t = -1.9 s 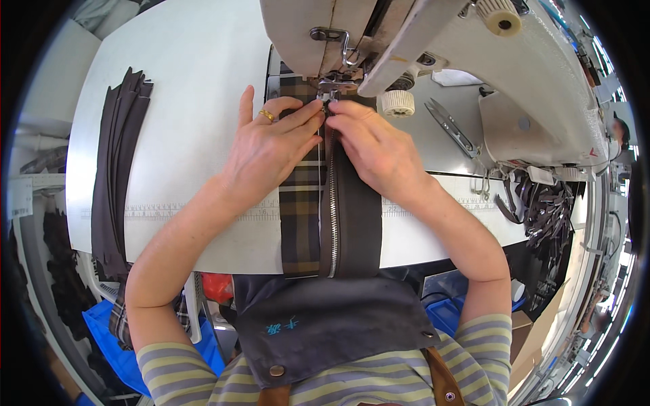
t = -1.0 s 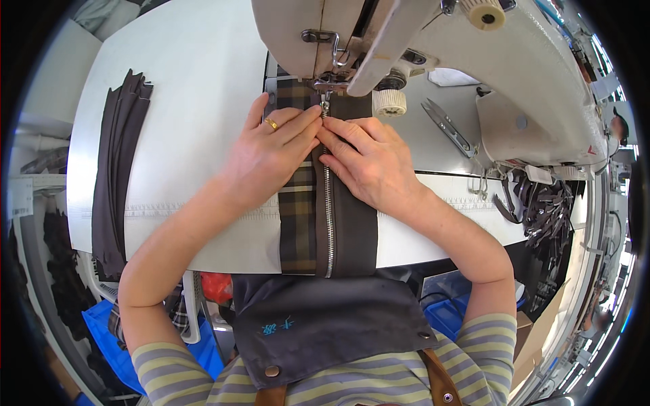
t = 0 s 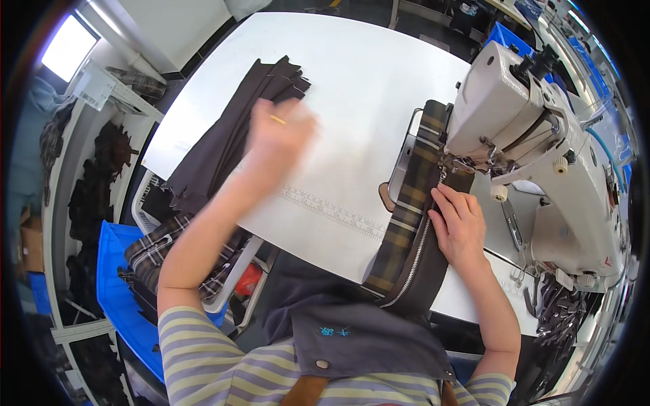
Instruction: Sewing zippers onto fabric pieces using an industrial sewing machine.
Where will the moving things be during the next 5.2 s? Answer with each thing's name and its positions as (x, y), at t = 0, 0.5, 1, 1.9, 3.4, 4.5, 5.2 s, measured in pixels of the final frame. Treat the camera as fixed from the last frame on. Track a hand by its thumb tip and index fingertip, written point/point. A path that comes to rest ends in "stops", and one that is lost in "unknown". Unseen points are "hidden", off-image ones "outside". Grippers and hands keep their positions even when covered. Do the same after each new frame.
plaid fabric panel: (408, 213) (408, 214) (398, 221) (397, 229) hidden hidden (422, 152)
dark fabric strip: (225, 137) (225, 133) (269, 156) (358, 231) (378, 222) (385, 221) (385, 226)
left hand: (305, 136)/(308, 124) (253, 85)/(250, 80) (273, 164)/(285, 154) (364, 216)/(397, 195) (401, 177)/(421, 173) (398, 186)/(428, 179) (396, 190)/(431, 176)
right hand: (432, 213)/(436, 191) (432, 212)/(436, 190) (427, 208)/(433, 190) (422, 216)/(432, 195) (418, 223)/(430, 196) (432, 210)/(440, 194) (423, 213)/(446, 176)

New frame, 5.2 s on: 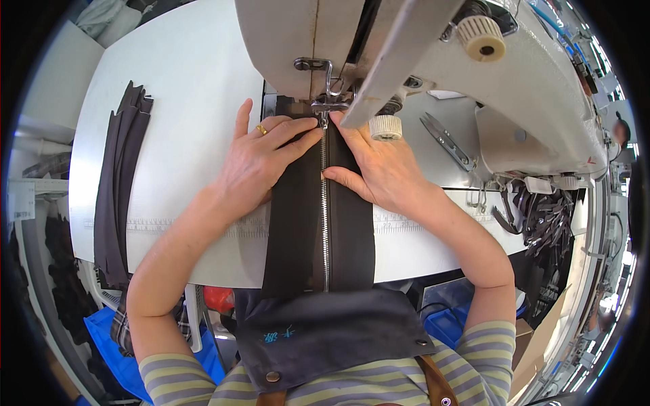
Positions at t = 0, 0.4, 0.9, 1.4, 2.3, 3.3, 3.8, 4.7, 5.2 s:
left hand: (284, 163)/(315, 132) (286, 157)/(315, 131) (281, 155)/(318, 120) (275, 160)/(323, 124) (283, 156)/(316, 126) (280, 158)/(312, 126) (264, 156)/(315, 124) (282, 163)/(317, 139) (273, 169)/(316, 144)
right hand: (324, 177)/(338, 122) (325, 175)/(338, 119) (326, 164)/(340, 114) (620, 155)/(621, 154) (610, 154)/(603, 150) (326, 112)/(331, 109) (330, 125)/(338, 118) (331, 119)/(332, 104) (333, 120)/(336, 107)

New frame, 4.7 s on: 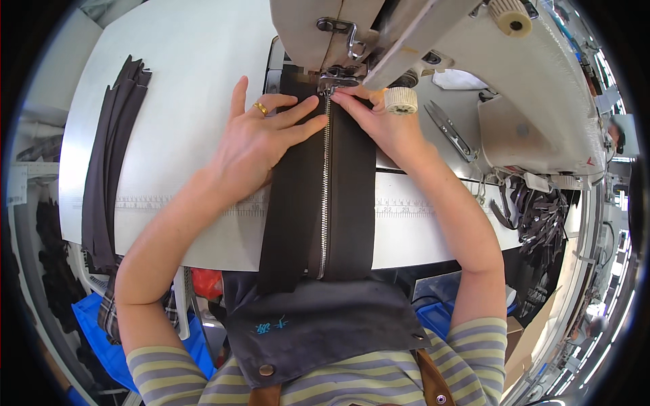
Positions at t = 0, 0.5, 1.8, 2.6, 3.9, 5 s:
metal zipper with dark fabric: (328, 181) (328, 178) (324, 188) (324, 192) (327, 195) (327, 188)
dark fabric strip: (294, 183) (293, 183) (291, 188) (288, 191) (293, 210) (297, 187)
left hand: (282, 141)/(320, 118) (272, 147)/(319, 123) (281, 198)/(312, 189) (260, 249)/(300, 239) (273, 246)/(299, 223) (311, 146)/(320, 115)
right hand: (335, 99)/(337, 86) (337, 101)/(340, 89) (339, 210)/(327, 170) (339, 253)/(326, 231) (334, 270)/(321, 248) (332, 278)/(315, 255)

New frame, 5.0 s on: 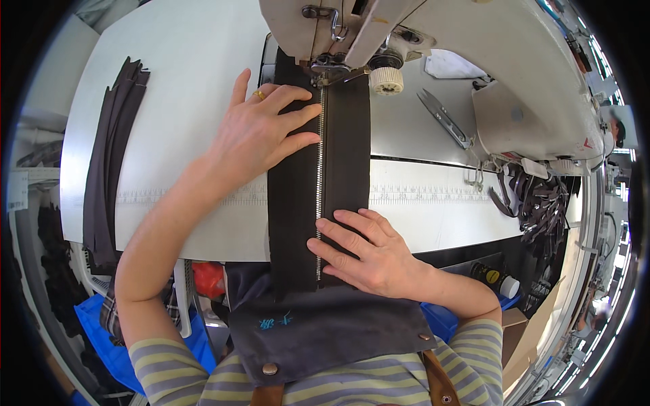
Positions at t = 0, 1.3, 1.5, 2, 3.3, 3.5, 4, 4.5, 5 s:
plaid fabric panel: hidden (316, 226) (315, 219) (314, 182) (306, 162) (289, 150) (314, 140) (290, 165) (301, 163)
metal zipper with dark fabric: (323, 178) (324, 118) (325, 106) (323, 96) (317, 93) (322, 89) stops
dark fabric strip: (294, 178) (293, 123) (293, 102) (290, 82) (283, 90) (289, 84) (284, 53) (286, 58) (287, 63)
left hand: (306, 137)/(314, 106) (307, 146)/(311, 109) (301, 135)/(305, 109) (297, 128)/(304, 107) (301, 91)/(299, 86) (306, 88)/(305, 83) (308, 90)/(311, 85) (302, 88)/(306, 86) (298, 97)/(305, 91)
right hand: (332, 268)/(313, 245) (347, 211)/(323, 189) (346, 184)/(323, 164) (352, 134)/(318, 120) (325, 129)/(330, 112) (315, 177)/(309, 147) (333, 180)/(330, 168) (292, 180)/(290, 124) (317, 156)/(305, 121)

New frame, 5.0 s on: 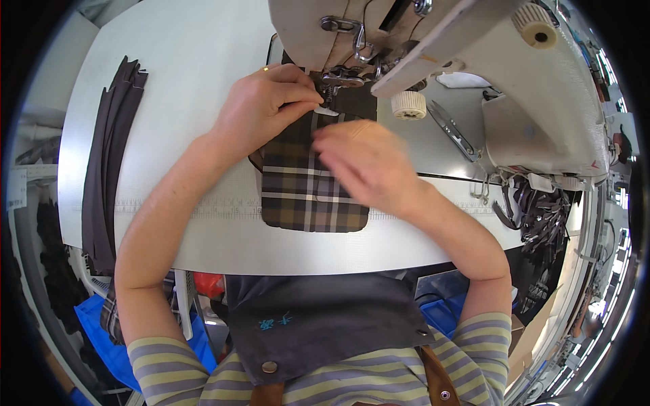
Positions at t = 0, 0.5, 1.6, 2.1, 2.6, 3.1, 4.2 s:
plaid fabric panel: (308, 175) (318, 173) (315, 175) (314, 174) (315, 174) (315, 174) (312, 157)
dark fabric strip: (295, 67) (297, 72) hidden hidden hidden (301, 75) (300, 89)
left hand: (306, 104)/(313, 97) (301, 109)/(314, 102) (311, 99)/(314, 93) (314, 96)/(318, 91) (309, 99)/(315, 94) (293, 112)/(315, 103) (283, 98)/(303, 86)
right hand: (324, 167)/(313, 131) (362, 130)/(344, 114) (342, 137)/(330, 108) (337, 139)/(323, 112) (341, 138)/(318, 112) (354, 129)/(329, 110) (356, 117)/(335, 96)

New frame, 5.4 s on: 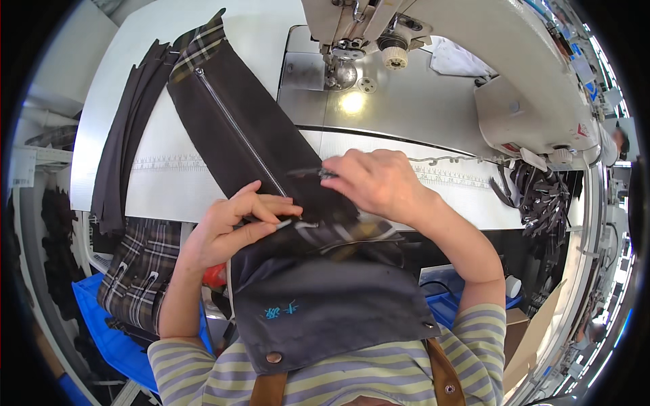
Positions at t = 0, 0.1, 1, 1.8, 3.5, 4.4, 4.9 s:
plaid fabric panel: (199, 49) (200, 50) (260, 138) (138, 343) hidden hidden hidden
dark fabric strip: (218, 147) (219, 147) (225, 159) hidden hidden hidden hidden
metal thread snips: (317, 174) (348, 149) (446, 118) stops
plaid fabric panel: hidden hidden (126, 295) (145, 266) (235, 144) (272, 132) (333, 146)
left hand: (270, 226)/(268, 230) (267, 233)/(268, 232) (217, 128)/(208, 118) (172, 241)/(167, 236) unknown
right hand: (330, 184)/(334, 167) (350, 160)/(358, 141) (337, 177)/(324, 143) (457, 114)/(457, 100) (306, 189)/(296, 169) (329, 160)/(309, 145) (379, 131)/(377, 122)

